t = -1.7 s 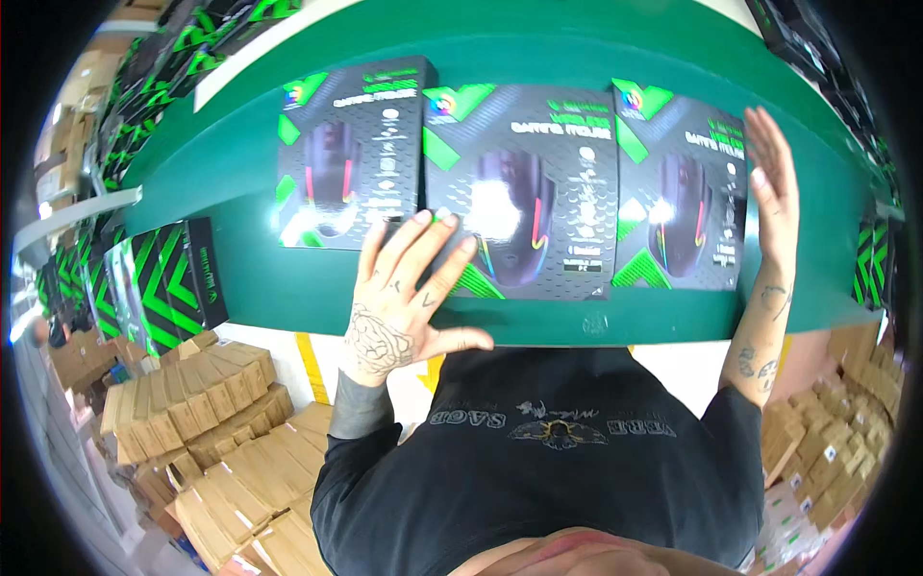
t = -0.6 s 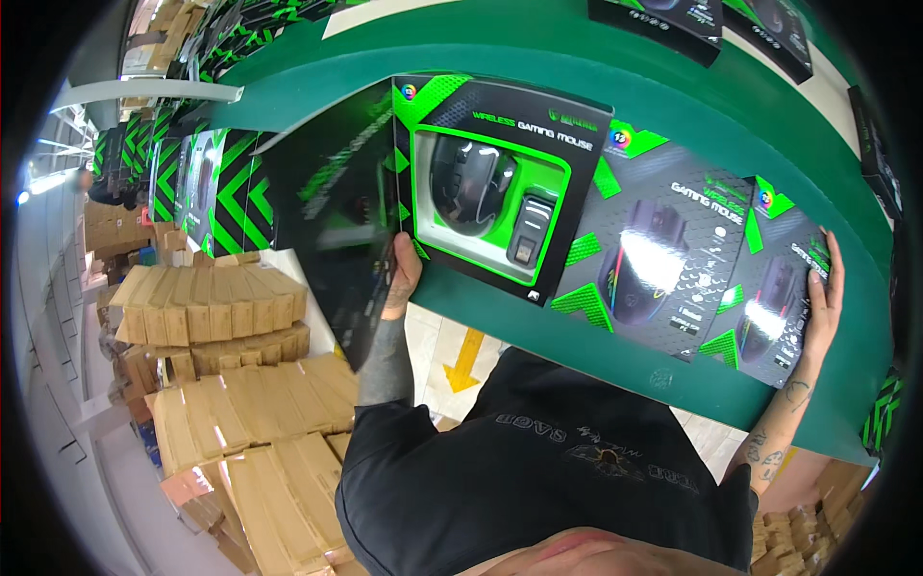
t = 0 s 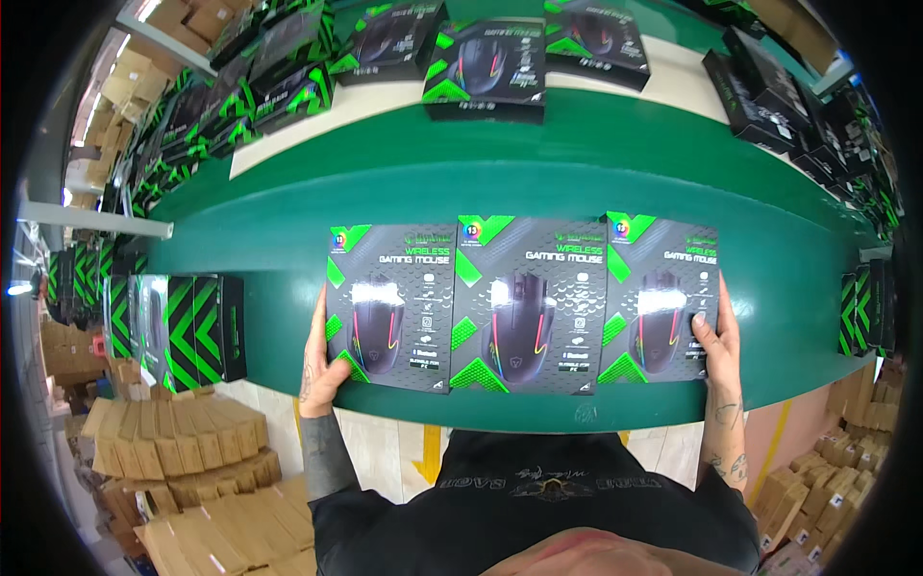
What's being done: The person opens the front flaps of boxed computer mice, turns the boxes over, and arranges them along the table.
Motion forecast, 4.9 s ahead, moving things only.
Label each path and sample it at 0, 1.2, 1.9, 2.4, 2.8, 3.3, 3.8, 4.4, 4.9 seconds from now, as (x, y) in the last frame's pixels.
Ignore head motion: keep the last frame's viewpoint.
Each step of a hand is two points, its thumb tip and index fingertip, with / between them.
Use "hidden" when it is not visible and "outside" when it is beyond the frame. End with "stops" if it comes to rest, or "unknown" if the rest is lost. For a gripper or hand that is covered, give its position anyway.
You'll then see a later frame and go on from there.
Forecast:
black and green mouse box: (389, 305) (321, 85) hidden hidden hidden hidden hidden hidden hidden
black and green mouse box: (528, 304) (394, 14) stops
black and green mouse box: (660, 300) (529, 14) stops
black and green mouse box: hidden hidden hidden hidden hidden hidden hidden (871, 231) (642, 221)
black and green mouse box: hidden hidden hidden hidden hidden hidden hidden (852, 226) (564, 208)
black and green mouse box: hidden hidden hidden hidden hidden hidden hidden (834, 279) (596, 329)
left hand: (353, 357)/(327, 285) (461, 232)/(459, 176) (596, 228)/(604, 180) (605, 221)/(612, 176) (872, 272)/(877, 220) unknown
right hand: (695, 316)/(709, 272) (795, 335)/(809, 334) (870, 355)/(865, 347) (869, 346)/(867, 347) unknown

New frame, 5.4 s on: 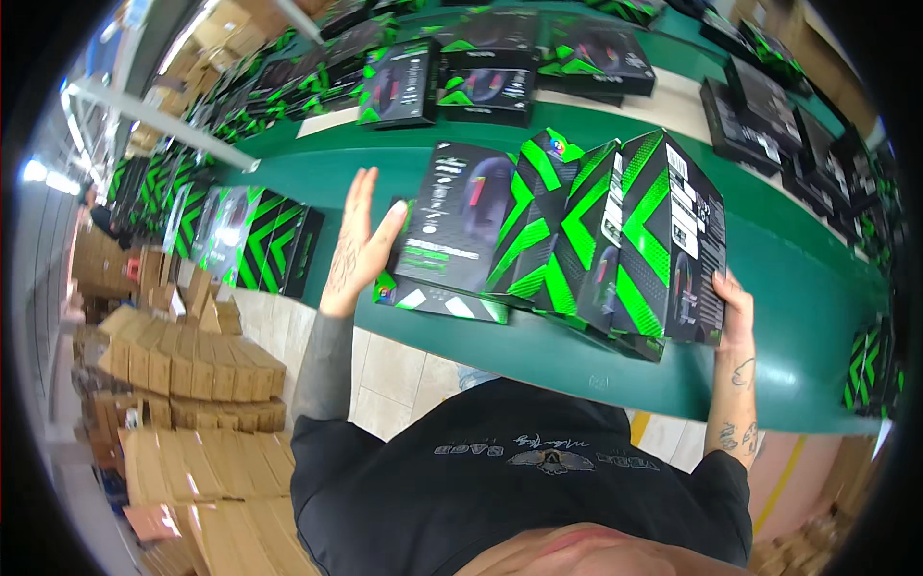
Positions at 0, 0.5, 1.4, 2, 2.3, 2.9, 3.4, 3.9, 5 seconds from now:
black and green mouse box: (678, 238) (744, 301) (779, 310) (779, 310) (779, 310) (779, 310) (748, 313) (767, 313) (773, 322)
black and green mouse box: (606, 245) (641, 270) (732, 281) (679, 285) (680, 292) stops
black and green mouse box: (545, 223) (575, 232) (579, 257) (579, 257) (574, 256) (590, 259) stops
black and green mouse box: (459, 216) (487, 216) (491, 220) (461, 228) (464, 220) (428, 258) (451, 243) (476, 239) (464, 230)
left hand: (401, 216)/(380, 175) (580, 346)/(578, 236) (649, 424)/(703, 366) (430, 296)/(394, 221) (437, 297)/(411, 216) (400, 338)/(362, 258) (408, 318)/(376, 232) (447, 307)/(407, 238) (425, 260)/(322, 251)
right hand: (720, 270)/(697, 241) (780, 311)/(785, 288) (736, 322)/(762, 258) (686, 321)/(706, 273) (575, 301)/(600, 223) (741, 273)/(765, 240) (757, 289)/(785, 268) (781, 285)/(795, 267) (786, 287)/(801, 271)

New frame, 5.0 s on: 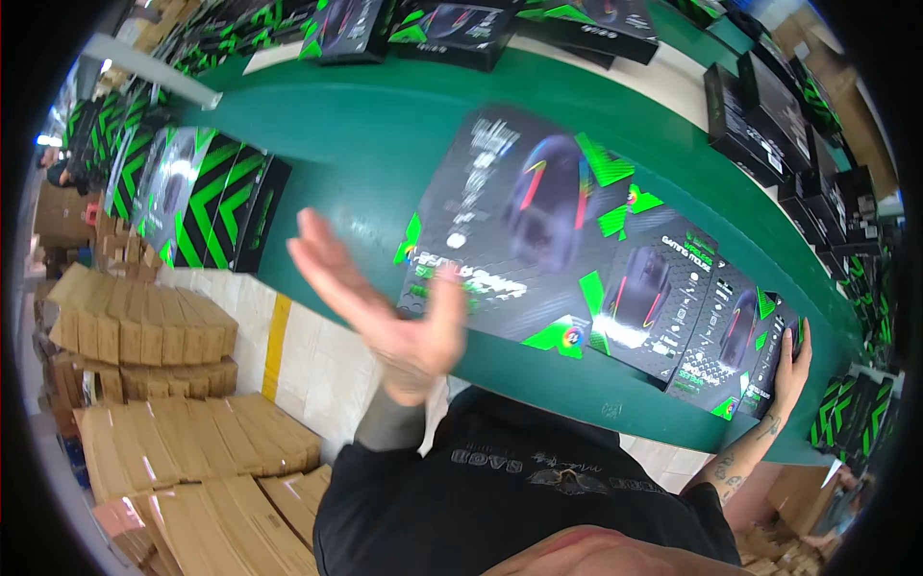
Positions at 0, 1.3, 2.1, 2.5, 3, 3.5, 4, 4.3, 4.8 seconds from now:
black and green mouse box: (772, 360) (777, 352) (777, 352) (777, 352) (777, 352) (777, 352) (777, 352) (746, 353) (740, 368)
black and green mouse box: (725, 338) (725, 338) (725, 338) (725, 338) (725, 338) (725, 338) (725, 338) (719, 332) (696, 341)
black and green mouse box: (649, 288) (649, 288) (634, 276) (646, 279) (669, 273) (662, 343) (635, 277) stops
black and green mouse box: (519, 230) outside outside stops
black and green mouse box: (411, 245) (411, 245) (442, 231) (507, 248) (496, 279) (338, 290) (520, 243) (577, 251) (577, 251)
left hand: (451, 260)/(296, 237) (404, 32)/(367, 8) (364, 303)/(418, 264) (457, 328)/(428, 215) (386, 319)/(363, 278) (422, 261)/(412, 213) (456, 358)/(454, 269) (648, 408)/(686, 331) (623, 402)/(675, 365)
right hand: (791, 332)/(806, 319) (735, 347)/(762, 300) (672, 275)/(691, 208) (682, 251)/(709, 209) (715, 238)/(716, 153) (649, 276)/(656, 199) (786, 229)/(798, 186) (786, 309)/(783, 304) (805, 339)/(801, 326)

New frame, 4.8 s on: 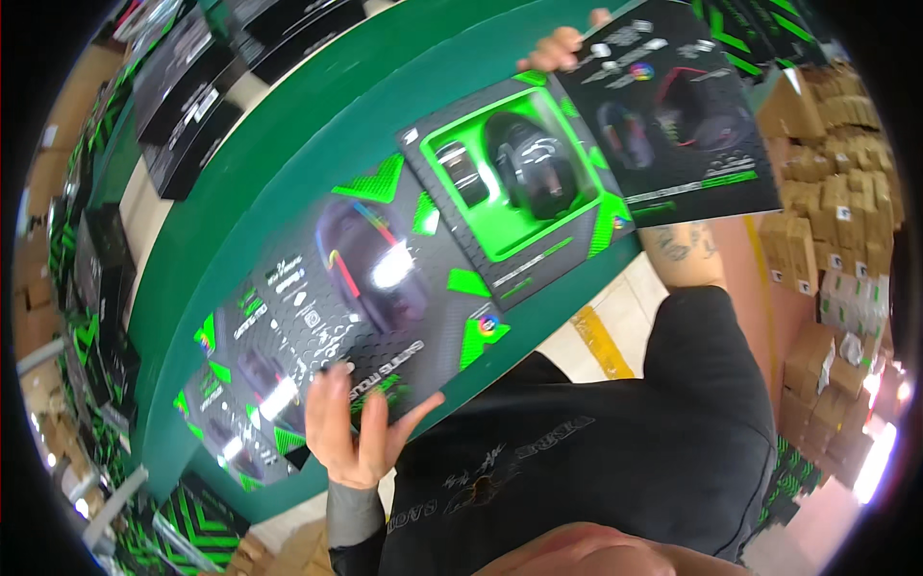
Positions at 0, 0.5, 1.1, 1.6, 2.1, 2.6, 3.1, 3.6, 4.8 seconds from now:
black and green mouse box: (519, 187) (654, 103) (559, 153) (586, 151) (263, 224) (70, 347) (78, 300) (79, 296) hidden
black and green mouse box: (389, 295) (370, 297) (405, 273) (405, 273) (425, 238) hidden (54, 279) (59, 275) hidden
black and green mouse box: (257, 367) (257, 367) (257, 367) (257, 367) (270, 354) hidden (49, 354) (44, 334) hidden
black and green mouse box: (219, 429) (219, 429) (219, 429) (253, 430) (163, 437) (85, 434) (82, 365) (65, 339) hidden
black and green mouse box: (232, 12) (232, 12) (232, 12) (232, 12) (232, 12) (232, 12) (232, 12) (232, 12) (254, 23)
black and green mouse box: hidden hidden hidden hidden (254, 71) (254, 71) (254, 71) (254, 71) (275, 67)
left hand: (428, 394)/(359, 384) (533, 363)/(566, 323) (298, 443)/(229, 461) (238, 489)/(217, 464) (288, 423)/(265, 362) unknown
right hand: (556, 48)/(531, 47) (698, 184)/(679, 156) (559, 89)/(560, 53) (646, 132)/(622, 72) (548, 203)/(504, 186) unknown

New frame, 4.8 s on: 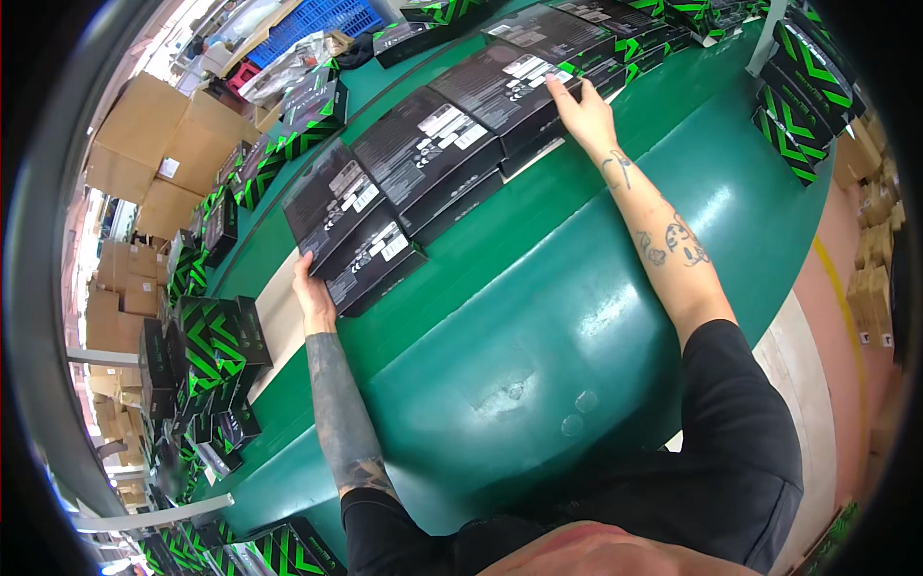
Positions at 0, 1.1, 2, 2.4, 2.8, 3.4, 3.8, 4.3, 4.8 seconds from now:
black and green mouse box: (332, 202) (294, 291) (375, 453) (388, 518) (384, 495) (365, 496) (365, 496) (365, 496) (394, 475)
black and green mouse box: (425, 151) (374, 231) (490, 391) (485, 453) (476, 422) (460, 426) (458, 431) (484, 398) (300, 331)
black and green mouse box: (508, 89) (468, 161) (601, 300) (598, 338) (577, 344) (583, 366) (586, 364) (752, 232) (626, 314)
black and green mouse box: (372, 266) (340, 348) (436, 498) stops
black and green mouse box: (459, 204) (414, 281) (419, 346) (422, 379) stops
black and green mouse box: (537, 144) (506, 217) hidden hidden hidden hidden hidden hidden hidden
left hand: (304, 255)/(312, 245) (256, 340)/(265, 322) (355, 482)/(337, 455) (342, 546)/(327, 525) (358, 506)/(326, 485) (482, 518)/(420, 475) (490, 518)/(401, 485) (622, 496)/(635, 483) (432, 534)/(340, 505)
right hand: (548, 83)/(573, 90) (518, 124)/(504, 136) (633, 266)/(621, 241) (708, 276)/(645, 244) (616, 325)/(601, 266) (649, 222)/(599, 224) (684, 213)/(617, 217) (629, 237)/(595, 218) (609, 224)/(586, 201)

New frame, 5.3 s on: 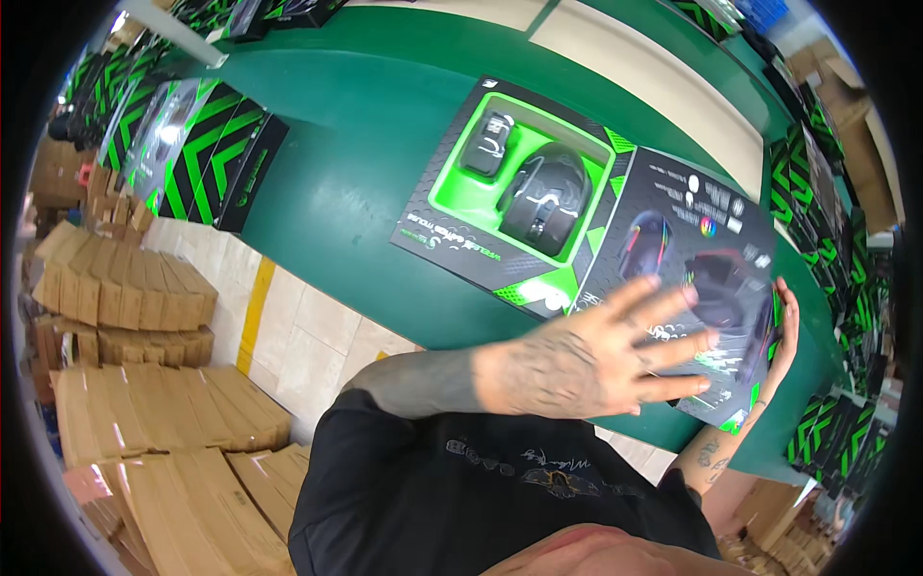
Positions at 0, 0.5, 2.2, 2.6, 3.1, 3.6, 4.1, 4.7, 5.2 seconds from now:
black and green mouse box: (519, 194) outside outside outside outside hidden hidden hidden hidden
black and green mouse box: (750, 360) (732, 353) (648, 79) stops
black and green mouse box: (476, 262) (476, 262) (476, 262) (477, 161) (486, 180) (486, 180) (486, 180) (455, 185) (466, 193)
black and green mouse box: (649, 187) (649, 187) (649, 187) (589, 242) (580, 258) (578, 254) (589, 261) (589, 261) hidden
black and green mouse box: hidden hidden (713, 277) (673, 297) (649, 321) (651, 318) (673, 331) (686, 326) (702, 376)
left hand: (638, 397)/(690, 354) (450, 229)/(381, 146) (430, 197)/(425, 136) (487, 289)/(518, 178) (521, 334)/(569, 244) (628, 434)/(672, 372) (453, 242)/(417, 184) (430, 286)/(385, 169) (608, 330)/(654, 312)
right hand: (786, 304)/(778, 281) (746, 379)/(787, 327) (780, 313)/(778, 292) (711, 275)/(741, 245) (776, 300)/(760, 296) (771, 358)/(757, 357) (734, 274)/(737, 264) (733, 270)/(731, 260) (740, 279)/(747, 262)

